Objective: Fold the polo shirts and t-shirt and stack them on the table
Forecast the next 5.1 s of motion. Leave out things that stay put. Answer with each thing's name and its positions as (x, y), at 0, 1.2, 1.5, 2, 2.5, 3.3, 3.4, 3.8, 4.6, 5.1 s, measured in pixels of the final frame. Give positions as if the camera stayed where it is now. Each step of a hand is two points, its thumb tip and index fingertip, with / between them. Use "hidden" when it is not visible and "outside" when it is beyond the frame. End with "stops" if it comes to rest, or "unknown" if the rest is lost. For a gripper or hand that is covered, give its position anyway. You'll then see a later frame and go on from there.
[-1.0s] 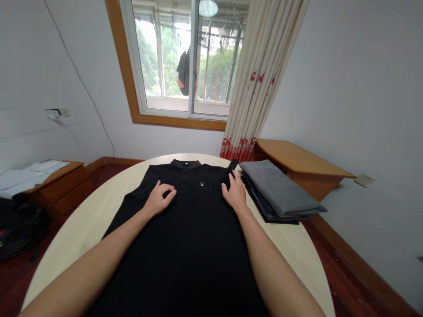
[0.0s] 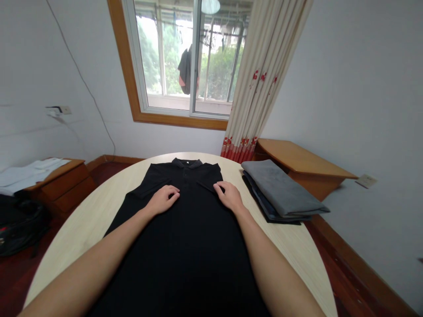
black polo shirt: (186, 233) (184, 226) (184, 225) (185, 228) (188, 226) (188, 226) (188, 226) (188, 226) (188, 226) (185, 230)
left hand: (179, 194)/(179, 197) (180, 195)/(179, 199) (181, 195)/(180, 198) (181, 194)/(180, 198) (180, 193)/(179, 196) (176, 181)/(170, 173) (176, 179)/(170, 172) (181, 203)/(180, 192) (112, 266)/(107, 244) (100, 299)/(98, 289)
right hand: (214, 187)/(213, 188) (216, 169)/(214, 170) (215, 167)/(214, 169) (210, 176)/(215, 168) (212, 182)/(216, 175) unknown

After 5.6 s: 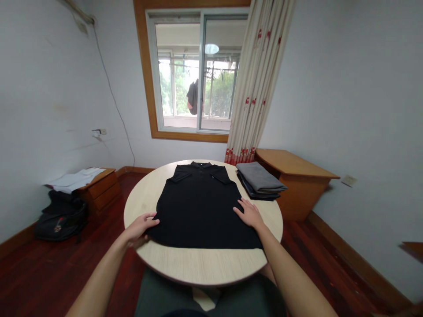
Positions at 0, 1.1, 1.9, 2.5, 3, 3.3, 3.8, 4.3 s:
black polo shirt: (199, 203) (205, 205) (206, 208) stops
left hand: (163, 220)/(161, 216) (192, 211)/(189, 216) (182, 173)/(177, 173) (197, 172)/(197, 171) (200, 173)/(197, 169) (199, 170)/(197, 165) (194, 168)/(193, 166) (198, 190)/(200, 184)
right hand: (234, 208)/(238, 201) (219, 204)/(220, 199) (189, 214)/(181, 214) (197, 218)/(189, 218) (199, 221)/(195, 221) (199, 221)/(194, 223) (201, 219)/(196, 220) (201, 219)/(196, 217)

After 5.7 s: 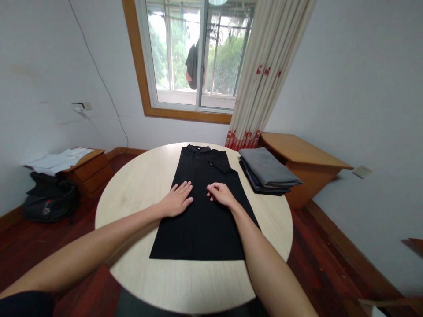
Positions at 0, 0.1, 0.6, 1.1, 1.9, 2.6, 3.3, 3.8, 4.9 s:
left hand: (193, 199)/(193, 188) (193, 188)/(192, 179) (197, 189)/(194, 180) (204, 199)/(200, 187) (213, 214)/(221, 199) (213, 227)/(218, 225) (222, 241)/(216, 233) (214, 235)/(208, 233) (199, 196)/(200, 184)
right hand: (206, 186)/(207, 191) (206, 187)/(207, 192) (207, 188)/(207, 192) (217, 186)/(216, 188) (235, 216)/(229, 204) (226, 166)/(227, 167) (213, 158)/(213, 156) (203, 166)/(205, 159) (206, 192)/(208, 181)

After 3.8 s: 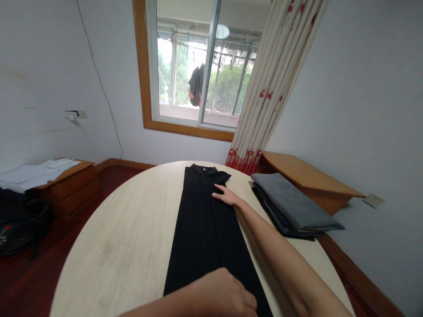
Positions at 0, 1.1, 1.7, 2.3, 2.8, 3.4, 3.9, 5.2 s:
black polo shirt: (208, 232) (209, 248) (210, 247) (210, 236) stops
left hand: outside (214, 244)/(212, 223) (222, 249)/(220, 230) (224, 260)/(223, 243) (225, 259)/(223, 233) (224, 253)/(222, 232) unknown
right hand: (212, 194)/(213, 185) (221, 235)/(220, 216) (232, 196)/(230, 191) (217, 178)/(219, 179) (209, 184)/(216, 178) (221, 171)/(226, 168) (216, 176)/(221, 173) (229, 313)/(215, 266)

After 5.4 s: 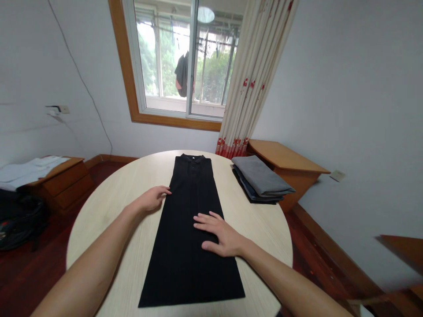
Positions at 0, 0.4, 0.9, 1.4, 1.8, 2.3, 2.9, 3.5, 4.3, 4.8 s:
black polo shirt: (193, 217) (193, 217) (194, 218) (194, 229) (190, 195) (190, 195) (194, 222) (193, 222) (192, 214) (191, 196)
left hand: (165, 199)/(172, 195) (160, 222)/(179, 199) (164, 227)/(175, 227) (161, 235)/(163, 233) (168, 182)/(163, 178) (168, 216)/(163, 206) (166, 189)/(161, 191) (164, 179)/(162, 182) (164, 179)/(164, 182) (182, 202)/(175, 192)
right hand: (203, 244)/(193, 223) (220, 201)/(210, 196) (218, 238)/(209, 233) (228, 233)/(226, 240) (215, 178)/(215, 183) (214, 215)/(220, 209) (214, 195)/(217, 195) (207, 178)/(207, 176) (208, 178)/(206, 176) (195, 191)/(195, 182)

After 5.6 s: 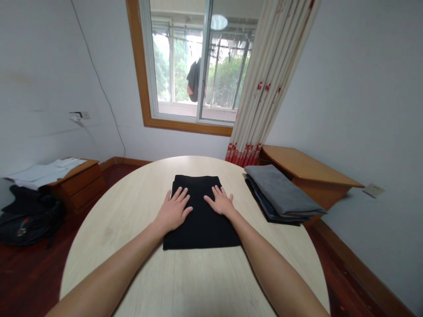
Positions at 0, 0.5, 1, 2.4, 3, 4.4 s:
black polo shirt: (200, 210) (200, 210) (200, 210) (202, 262) (202, 259) (200, 257)
left hand: (194, 208)/(192, 198) (202, 224)/(201, 209) (188, 209)/(189, 198) (179, 203)/(172, 206) (174, 200)/(168, 200) (174, 210)/(166, 202)
right hand: (205, 196)/(213, 187) (209, 210)/(210, 201) (214, 215)/(213, 203) (228, 209)/(225, 201) (225, 210)/(222, 198) (227, 223)/(232, 218)

